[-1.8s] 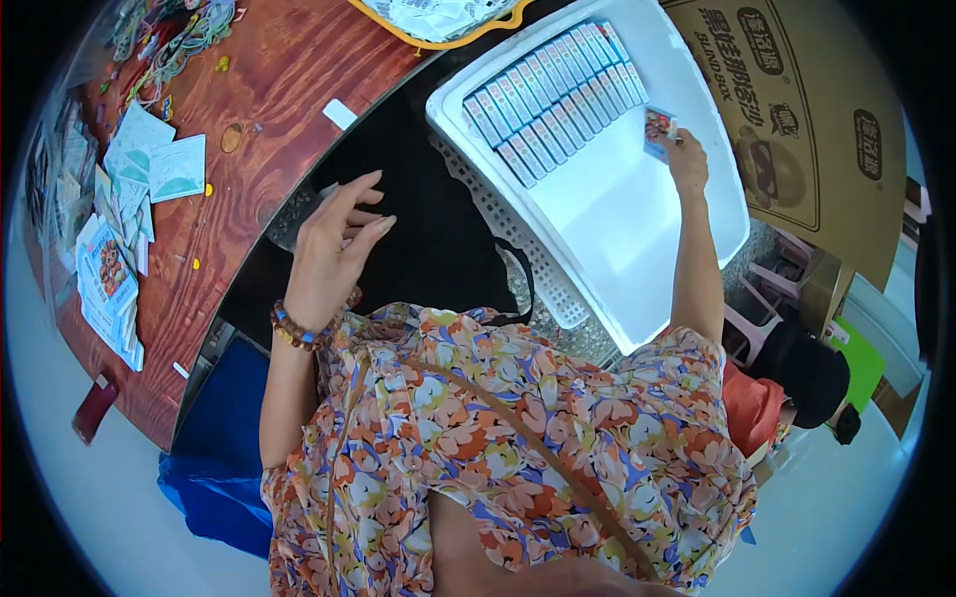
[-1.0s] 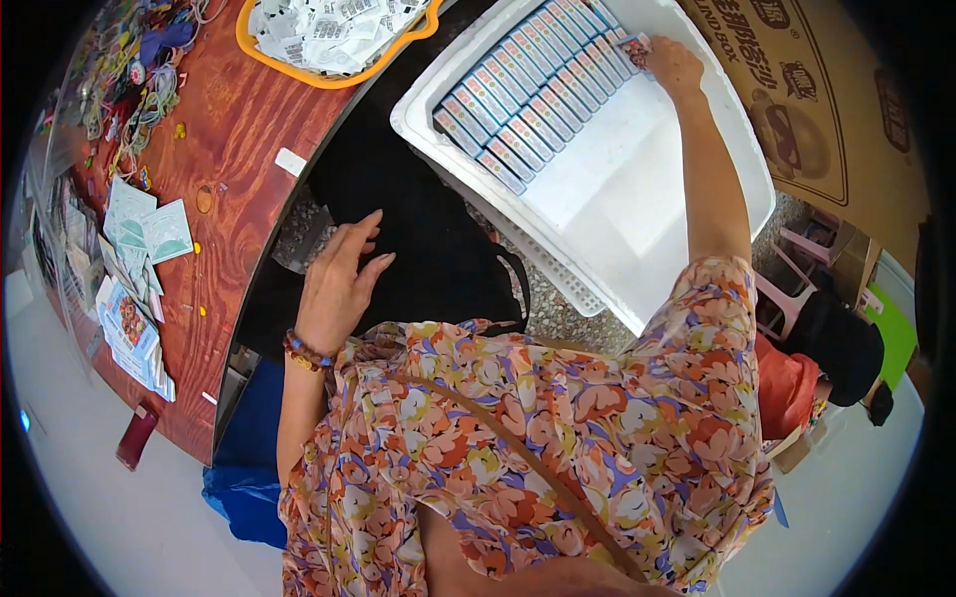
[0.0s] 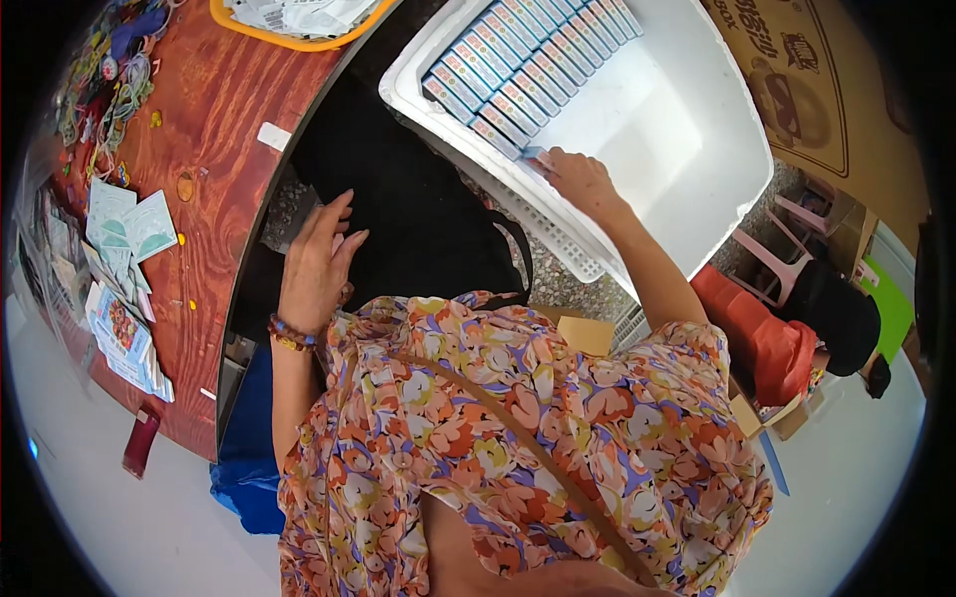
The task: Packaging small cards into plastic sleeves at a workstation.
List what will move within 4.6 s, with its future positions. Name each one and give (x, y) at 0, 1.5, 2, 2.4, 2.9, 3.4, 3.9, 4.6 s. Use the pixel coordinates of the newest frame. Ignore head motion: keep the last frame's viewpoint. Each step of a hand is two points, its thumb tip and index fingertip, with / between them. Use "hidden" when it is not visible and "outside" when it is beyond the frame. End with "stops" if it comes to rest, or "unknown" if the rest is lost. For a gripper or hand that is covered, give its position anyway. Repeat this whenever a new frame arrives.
small blue cartoon box: (538, 160) (549, 151) (549, 151) (549, 151) (549, 151) (549, 151) (588, 160) (617, 7)
left hand: (361, 237)/(351, 194) (373, 224)/(368, 190) (509, 114)/(521, 86) (564, 56)/(575, 31) (583, 42)/(605, 16) (586, 52)/(600, 16) stops
right hand: (551, 173)/(559, 168) (611, 24)/(614, 8) (608, 24)/outside (603, 27)/outside (590, 21)/(614, 1) (559, 159)/(573, 140) (588, 185)/(600, 168) (627, 33)/(630, 19)

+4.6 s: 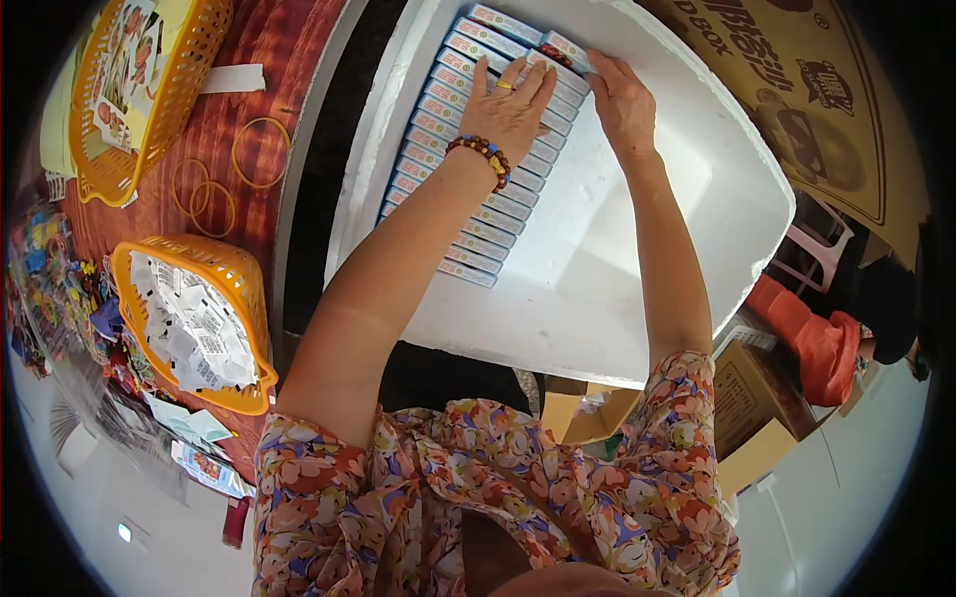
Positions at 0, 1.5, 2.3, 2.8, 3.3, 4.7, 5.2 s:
blue cartoon carton with white flaps: (209, 470) (209, 470) (209, 470) (209, 470) (209, 470) (212, 466) (234, 488)
left hand: (542, 123)/(552, 74) (507, 223)/(511, 161) (469, 280)/(461, 227) (466, 279)/(462, 238) (468, 290)/(471, 254) (223, 465)/(217, 473) (243, 483)/(222, 488)
right hand: (592, 75)/(592, 54) (587, 80)/(591, 55) (572, 66)/(582, 48) (557, 64)/(578, 40) (491, 48)/(494, 10) (244, 453)/(233, 450) (212, 478)/(209, 467)

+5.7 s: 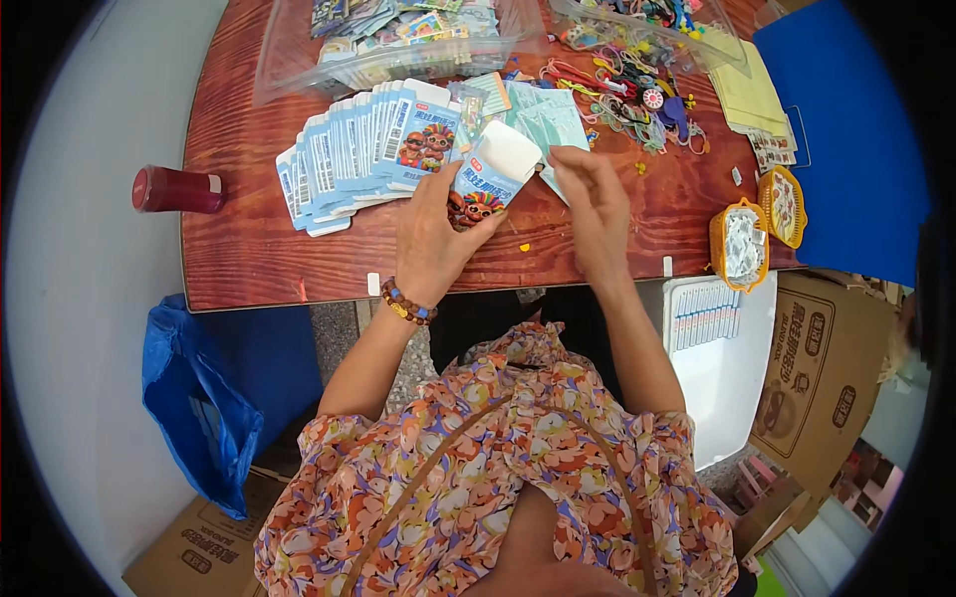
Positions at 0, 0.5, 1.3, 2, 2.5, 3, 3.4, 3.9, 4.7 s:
blue cartoon carton with white flaps: (482, 191) (518, 215) (531, 230) (543, 248) (542, 243) (547, 252) (543, 260) (550, 257) (553, 266)
left hand: (498, 216)/(458, 163) (509, 220)/(486, 169) (518, 229)/(509, 183) (531, 242)/(517, 189) (532, 238)/(516, 185) (540, 248)/(532, 182) (536, 255)/(532, 192) (545, 252)/(536, 188) (547, 259)/(552, 200)
right hand: (553, 169)/(553, 148) (550, 182)/(536, 165) (566, 172)/(551, 165) (570, 197)/(554, 189) (573, 215)/(559, 195) (565, 224)/(551, 202) (565, 231)/(550, 208) (563, 228)/(548, 204) (580, 231)/(564, 218)

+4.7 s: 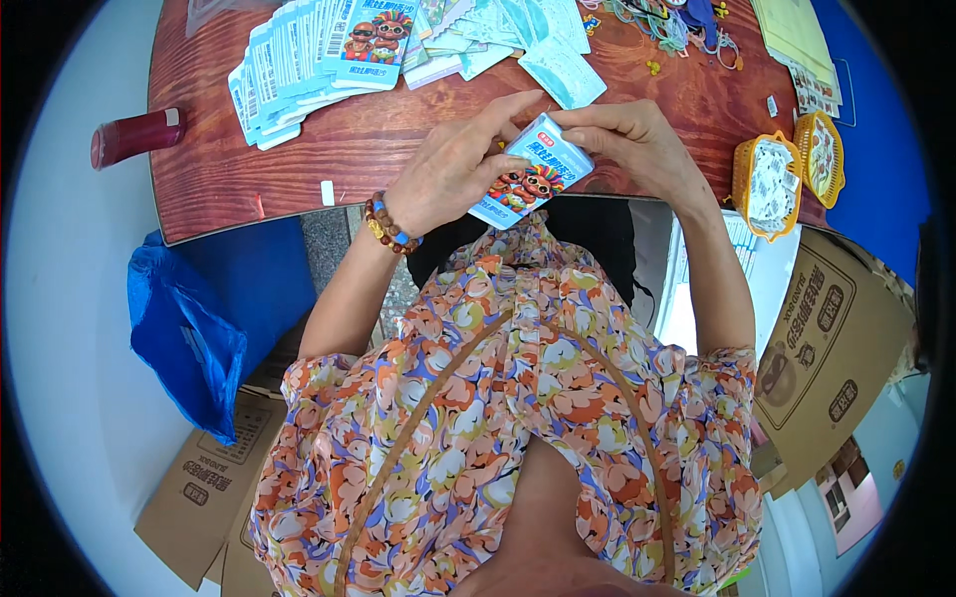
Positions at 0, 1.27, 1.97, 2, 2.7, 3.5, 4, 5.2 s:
blue cartoon carton with white flaps: (529, 173) (535, 158) (543, 153) (547, 154) (549, 168) (536, 171) (541, 174) (563, 149)
left hand: (525, 165)/(533, 94) (527, 151)/(528, 87) (528, 145)/(525, 89) (530, 146)/(529, 91) (529, 134)/(547, 96) (543, 133)/(558, 108) (549, 134)/(557, 114) (549, 126)/(553, 80)
right hand: (568, 134)/(550, 117) (555, 145)/(542, 103) (588, 130)/(572, 104) (588, 128)/(570, 102) (591, 132)/(567, 107) (588, 125)/(569, 108) (587, 128)/(573, 115) (594, 128)/(582, 93)

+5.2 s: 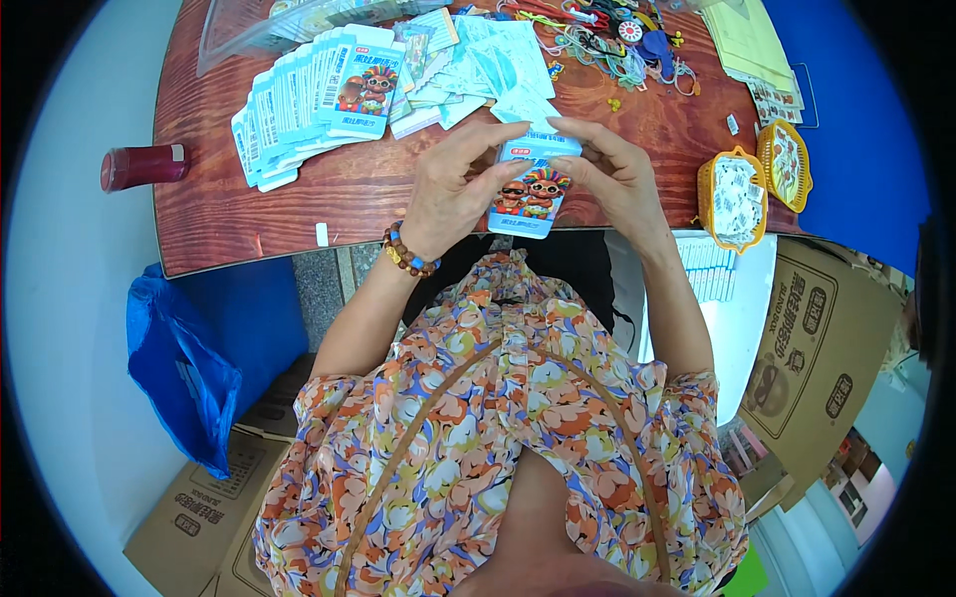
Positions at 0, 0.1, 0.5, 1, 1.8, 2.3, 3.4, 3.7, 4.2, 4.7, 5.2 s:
blue cartoon carton with white flaps: (532, 187) (529, 185) (536, 193) (555, 198) (605, 108) (548, 130) (490, 139) (517, 145) (513, 135) (503, 126) (522, 117)
pale green paper card: (524, 107) (524, 107) (524, 107) (524, 107) (524, 107) hidden (557, 131) (562, 139) hidden hidden hidden
pale looped cord: hidden hidden hidden hidden hidden hidden hidden hidden (574, 52) (604, 49) (561, 102)
left hand: (518, 167)/(519, 125) (519, 169)/(521, 130) (516, 159)/(522, 131) (539, 160)/(552, 135) (548, 148)/(525, 97) (559, 182)/(525, 96) (487, 173)/(469, 105) (508, 179)/(500, 105) (514, 174)/(487, 104) (508, 166)/(473, 99) (528, 156)/(491, 90)
right hand: (558, 166)/(546, 135) (558, 164)/(547, 134) (562, 161)/(558, 138) (584, 169)/(580, 153) (629, 145)/(615, 123) (562, 164)/(531, 157) (599, 112)/(594, 101) (567, 112)/(560, 102) (592, 57)/(597, 46) (622, 29)/(609, 24) (575, 78)/(559, 67)

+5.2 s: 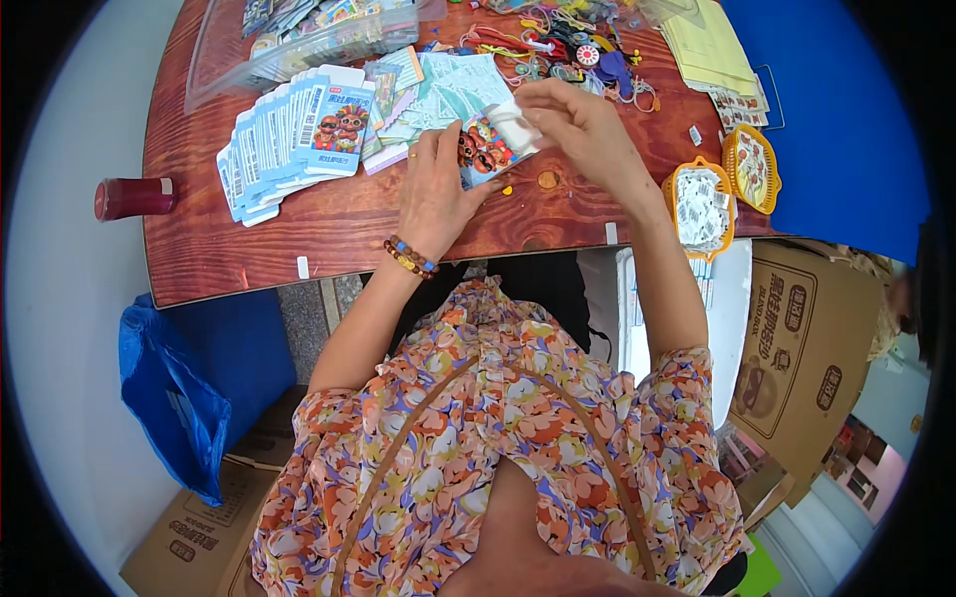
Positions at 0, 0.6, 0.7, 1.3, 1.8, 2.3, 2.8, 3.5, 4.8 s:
blue cartoon carton with white flaps: (487, 148) (478, 161) (480, 163) (501, 159) (506, 150) (519, 176) (518, 198) (517, 216) (515, 218)
small yellow plastic piece: (575, 128) (573, 129) (575, 127) (531, 138) hidden hidden hidden hidden hidden
left hand: (495, 185)/(457, 122) (494, 193)/(450, 132) (495, 196)/(455, 133) (502, 193)/(477, 128) (525, 183)/(481, 121) (498, 178)/(479, 127) (497, 192)/(496, 156) (498, 206)/(496, 168) (500, 205)/(487, 166)
right hand: (533, 107)/(519, 97) (583, 126)/(589, 120) (577, 130)/(588, 124) (537, 140)/(538, 132) (529, 170)/(539, 140) (550, 163)/(543, 140) (546, 175)/(538, 156) (549, 180)/(532, 158) (542, 219)/(529, 186)

